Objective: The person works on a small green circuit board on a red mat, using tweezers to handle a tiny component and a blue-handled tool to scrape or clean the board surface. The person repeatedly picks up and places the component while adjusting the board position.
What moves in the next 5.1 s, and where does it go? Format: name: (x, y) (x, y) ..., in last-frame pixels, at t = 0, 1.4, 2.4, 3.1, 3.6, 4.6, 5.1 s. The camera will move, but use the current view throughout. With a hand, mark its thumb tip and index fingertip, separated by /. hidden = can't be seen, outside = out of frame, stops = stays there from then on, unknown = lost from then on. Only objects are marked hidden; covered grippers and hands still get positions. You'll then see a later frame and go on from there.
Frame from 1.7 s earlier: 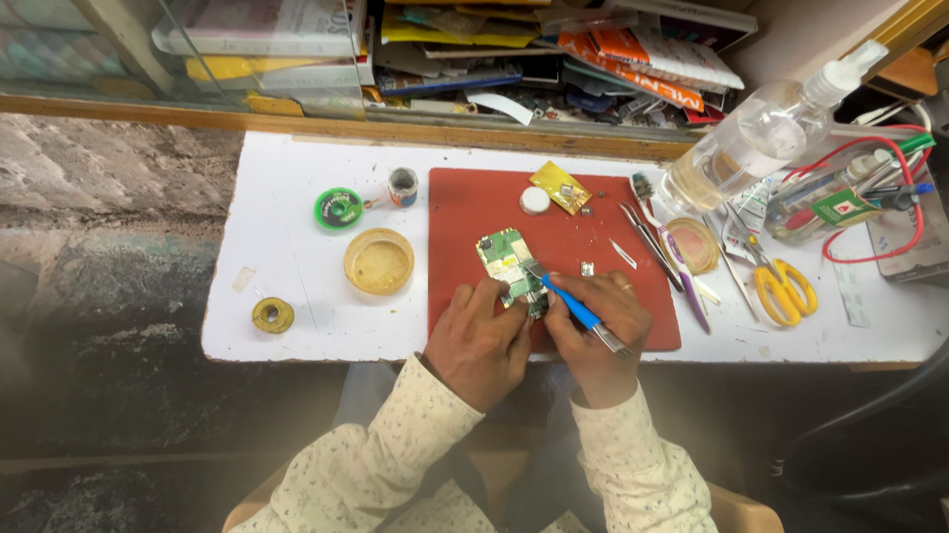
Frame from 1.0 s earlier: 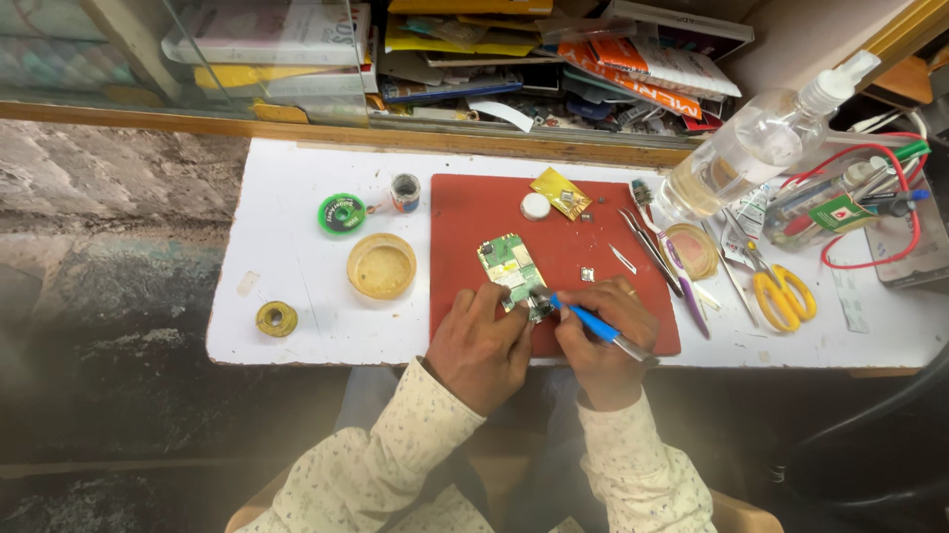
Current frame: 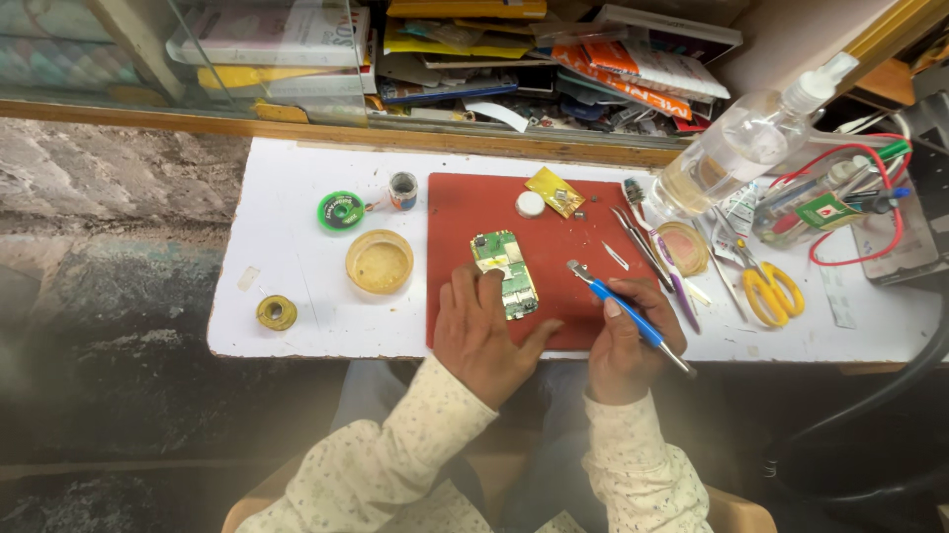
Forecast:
small green circuit board: (504, 274) (521, 292) stops
blue-handled tool: (630, 315) (572, 325) (576, 329) (578, 327) (580, 328) (579, 332) (572, 328)
left hand: (548, 324)/(503, 276) (484, 304)/(494, 283) stops
right hand: (611, 301)/(619, 285) (549, 326)/(555, 311) stops

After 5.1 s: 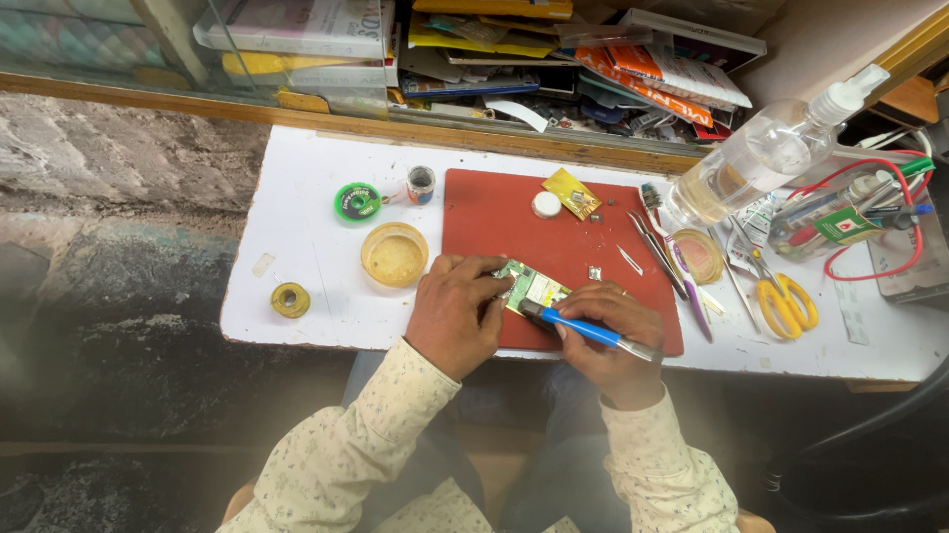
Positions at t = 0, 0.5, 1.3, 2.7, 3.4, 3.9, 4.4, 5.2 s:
small green circuit board: (534, 292) (536, 293) (533, 293) (534, 293) (524, 277) (524, 281) (529, 278) (533, 269)
blue-handled tool: (586, 329) (592, 334) (584, 329) (886, 330) (781, 264) (793, 282) stops
tiny silver metal component: (595, 272) (595, 272) (595, 272) (595, 272) (595, 272) (595, 272) (573, 286) (569, 291)
left hand: (497, 302)/(510, 285) (497, 302)/(510, 285) (496, 303)/(510, 285) (497, 305)/(509, 246) (548, 295)/(496, 262) (505, 324)/(498, 283) (511, 325)/(503, 299) (424, 299)/(344, 256)
right hand: (563, 326)/(568, 312) (563, 324)/(568, 313) (560, 322)/(567, 311) (828, 325)/(871, 300) (783, 267)/(803, 257) (605, 302)/(609, 288) (558, 292)/(576, 290) (637, 298)/(631, 293)

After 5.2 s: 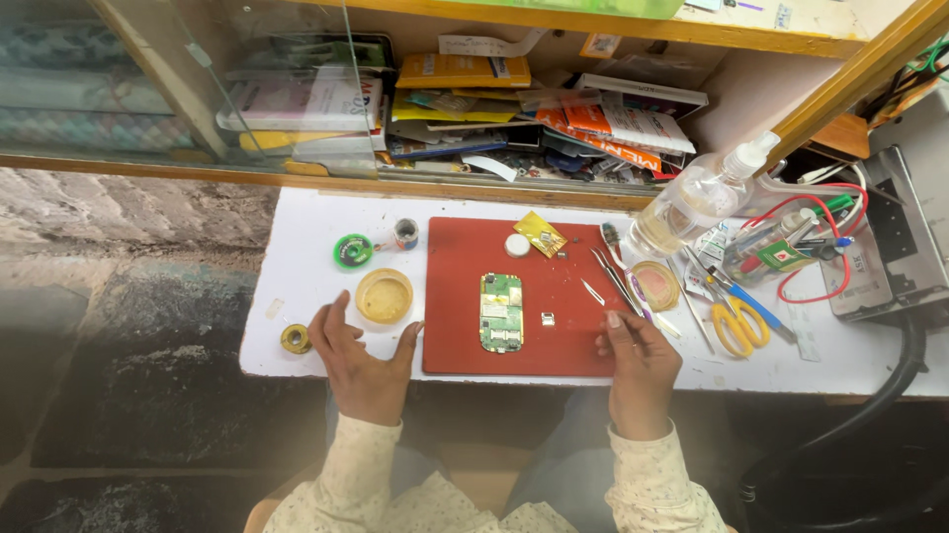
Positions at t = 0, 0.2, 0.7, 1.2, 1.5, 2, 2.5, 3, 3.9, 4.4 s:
round yellowish plastic container: (383, 296) (383, 296) (411, 295) (392, 290) stops
small silver scalpel blade: (593, 292) (593, 292) (587, 286) (583, 291) (583, 292) (587, 296) (610, 303) (603, 299) (581, 336) (580, 335)
left hand: (417, 329)/(344, 294) (415, 322)/(340, 284) (430, 316)/(380, 272) (492, 347)/(482, 319) (507, 338)/(500, 319) (543, 322)/(540, 315) (539, 322)/(533, 315) (537, 322)/(537, 312) (550, 333)/(552, 325) (552, 335)/(554, 325)
right hand: (611, 321)/(607, 316) (631, 329)/(632, 319) (584, 289)/(597, 286) (585, 292)/(594, 296) (585, 296)/(593, 293) (588, 300)/(591, 295) (595, 305)/(598, 299) (594, 304)/(596, 293) (586, 348)/(590, 339) (587, 347)/(590, 337)

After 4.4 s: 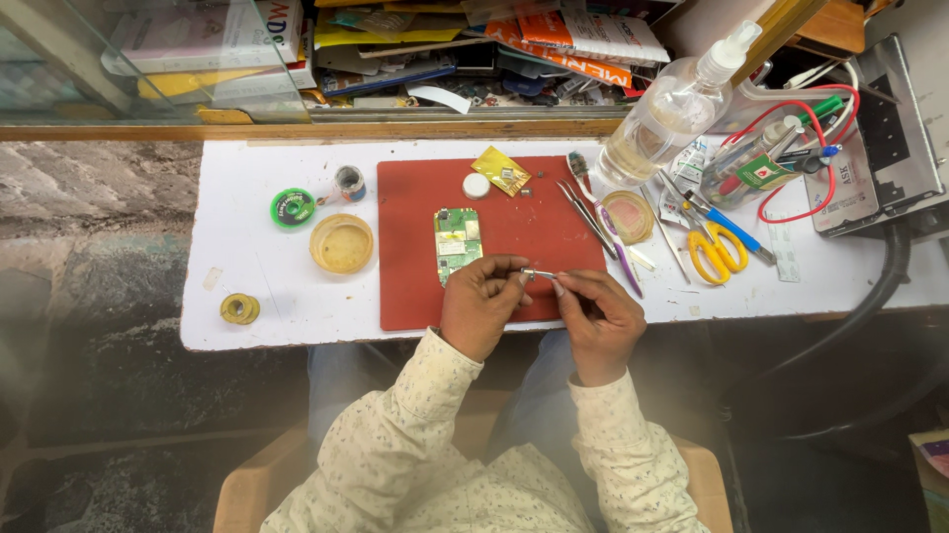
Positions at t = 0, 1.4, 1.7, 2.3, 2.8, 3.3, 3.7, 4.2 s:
small silver scalpel blade: (544, 274) (548, 281) (562, 271) (565, 259) (549, 267) stops
right hand: (560, 285)/(563, 275) (562, 290)/(564, 282) (575, 281)/(577, 272) (577, 267)/(575, 261) (563, 279)/(566, 268) (555, 284)/(560, 274) (556, 283)/(559, 275) (565, 284)/(568, 277)

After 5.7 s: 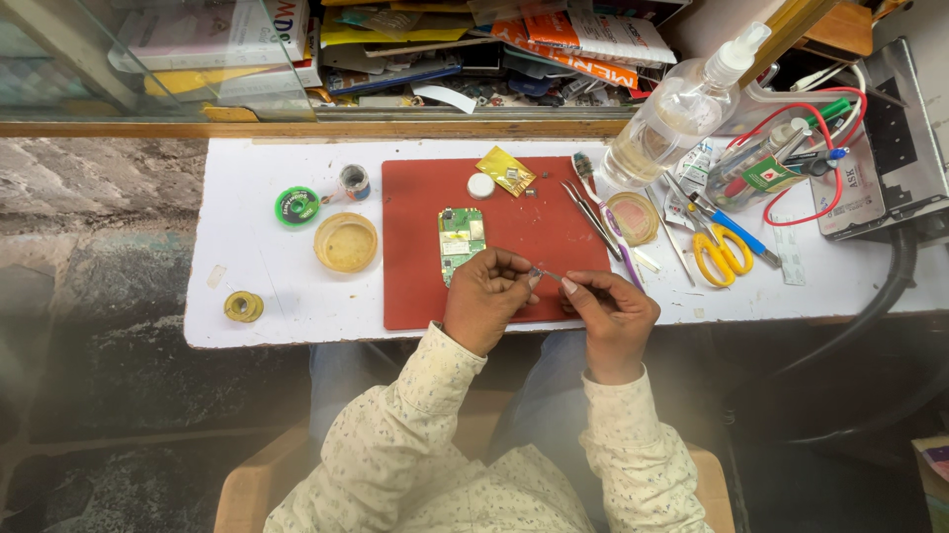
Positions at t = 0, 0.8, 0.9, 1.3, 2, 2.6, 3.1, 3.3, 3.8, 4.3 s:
tiny silver metal component: (534, 275) (528, 260) (528, 259) (527, 258) (526, 258) (526, 256) (528, 257) (527, 259) stops
small silver scalpel blade: (553, 275) (572, 240) stops
left hand: (534, 277)/(526, 269) (519, 266)/(517, 257) (519, 266)/(519, 258) (515, 263)/(527, 255) (512, 258)/(527, 257) (514, 258)/(528, 258) (516, 259)/(529, 260) (515, 259)/(528, 258) (519, 258)/(531, 258) (528, 269)/(528, 259)
right hand: (570, 285)/(571, 277) (557, 267)/(560, 249) (548, 275)/(547, 258) (534, 271)/(536, 253) (537, 269)/(546, 246) (537, 263)/(542, 248) (538, 264)/(547, 254) (539, 267)/(554, 255) (534, 272)/(537, 250) (538, 277)/(540, 252)

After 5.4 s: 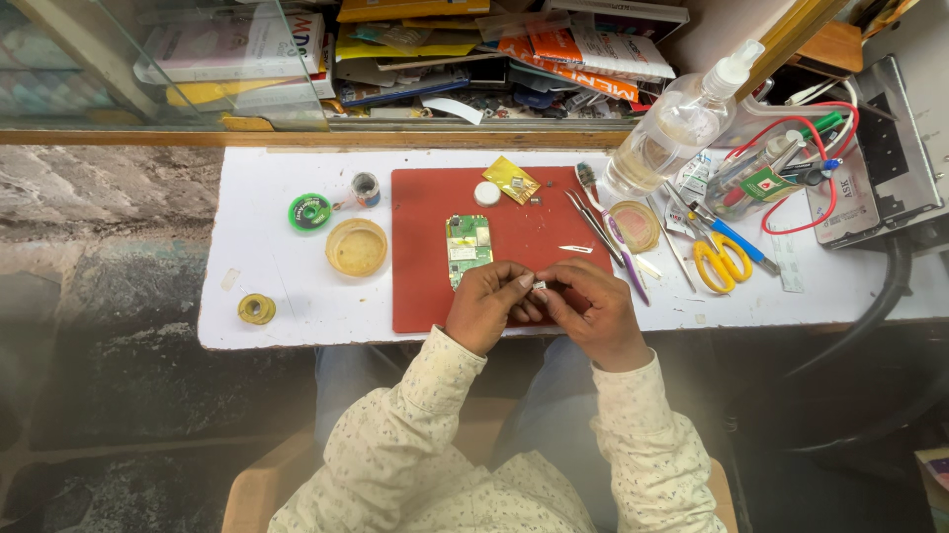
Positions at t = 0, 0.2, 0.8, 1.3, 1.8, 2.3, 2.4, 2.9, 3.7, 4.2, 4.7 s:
tiny silver metal component: (538, 284) (541, 286) (538, 283) (543, 276) (536, 270) (530, 276) (529, 277) (534, 274) (533, 263) (536, 271) (542, 272)
left hand: (527, 277)/(538, 287) (528, 276)/(539, 286) (528, 275)/(536, 285) (535, 277)/(541, 278) (529, 271)/(535, 279) (527, 273)/(531, 281) (527, 274)/(531, 281) (530, 274)/(529, 281) (525, 269)/(534, 267) (532, 272)/(537, 273) (531, 273)/(540, 274)
right hand: (546, 293)/(544, 273) (548, 294)/(545, 275) (547, 295)/(543, 271) (549, 286)/(551, 270) (545, 282)/(546, 270) (538, 283)/(542, 270) (538, 283)/(541, 268) (538, 282)/(543, 271) (541, 272)/(542, 255) (549, 279)/(546, 265) (557, 271)/(555, 263)

